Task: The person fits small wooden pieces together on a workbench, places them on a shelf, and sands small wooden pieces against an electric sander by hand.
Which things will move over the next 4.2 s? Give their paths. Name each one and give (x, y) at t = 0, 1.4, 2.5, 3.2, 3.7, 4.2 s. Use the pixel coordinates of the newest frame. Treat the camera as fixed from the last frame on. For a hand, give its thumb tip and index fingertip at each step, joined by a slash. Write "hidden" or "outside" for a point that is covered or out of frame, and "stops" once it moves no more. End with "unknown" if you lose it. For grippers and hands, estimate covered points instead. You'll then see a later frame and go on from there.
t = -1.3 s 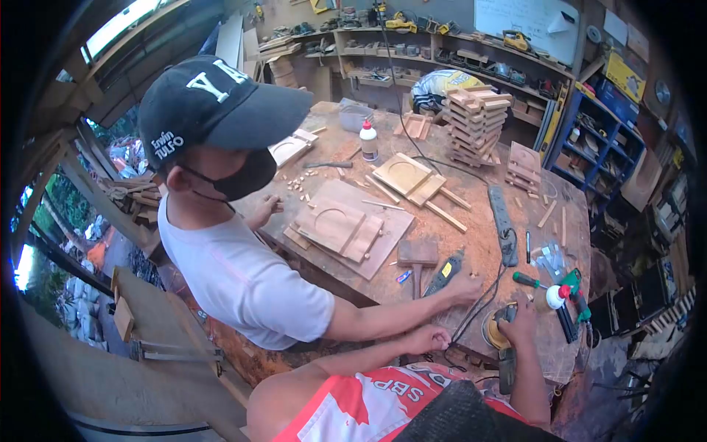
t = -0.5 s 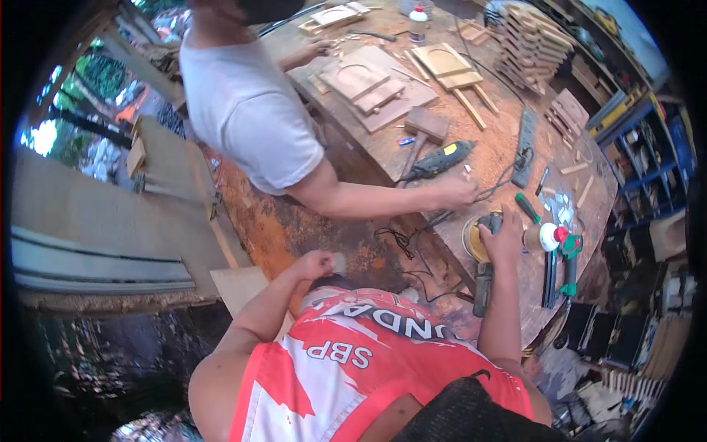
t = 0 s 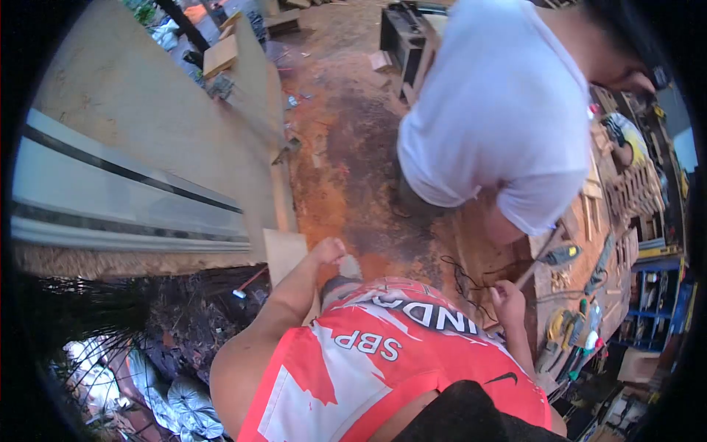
left hand: (343, 248)/(344, 251) (325, 5)/(325, 6) outside outside outside (370, 7)/(371, 13)
right hand: (498, 289)/(503, 282) (366, 40)/(368, 46) outside outside outside/(312, 5) (299, 40)/(299, 53)

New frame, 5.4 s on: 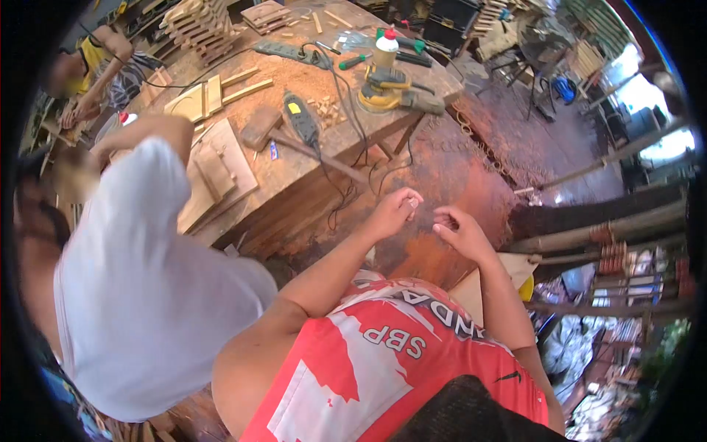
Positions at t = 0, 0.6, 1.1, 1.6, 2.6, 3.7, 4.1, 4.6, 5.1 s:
yellow and black DeWalt orbital sander: (387, 92) (393, 81) (404, 51) (393, 35) (388, 32) (387, 28) stops
left hand: (415, 200)/(418, 202) (390, 136)/(387, 135) (358, 110)/(354, 108) (359, 52)/(352, 52) (362, 42)/(355, 41) (357, 39)/(351, 39) (364, 40)/(358, 40) (356, 43)/(349, 43) (365, 40)/(358, 39)
right hand: (434, 227)/(434, 211) (376, 84)/(362, 64) (401, 51)/(390, 36) (394, 30)/(374, 18) (390, 24)/(369, 14) (389, 20)/(369, 8) stops

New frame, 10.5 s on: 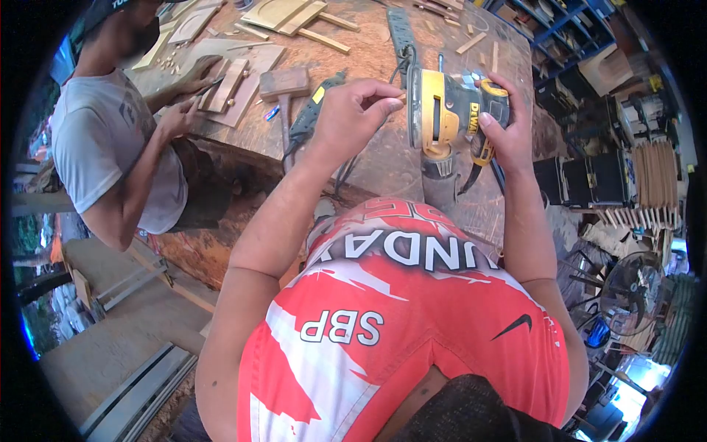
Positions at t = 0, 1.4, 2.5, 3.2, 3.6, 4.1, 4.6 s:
yellow and black DeWalt orbital sander: (453, 110) (567, 204) (583, 217) (578, 217) (575, 216) stops
small wooden peg: (402, 97) (518, 183) (549, 210) (562, 203) (565, 196) stops
left hand: (395, 102)/(394, 92) (516, 185)/(515, 177) (548, 210)/(546, 204) (556, 201)/(557, 193) (559, 196)/(560, 189) (564, 199)/(563, 189) (562, 192)/(564, 184)
right hand: (482, 112)/(489, 74) (582, 217)/(602, 189) (599, 232)/(618, 204) (599, 236)/(615, 204) (595, 235)/(608, 201) stops

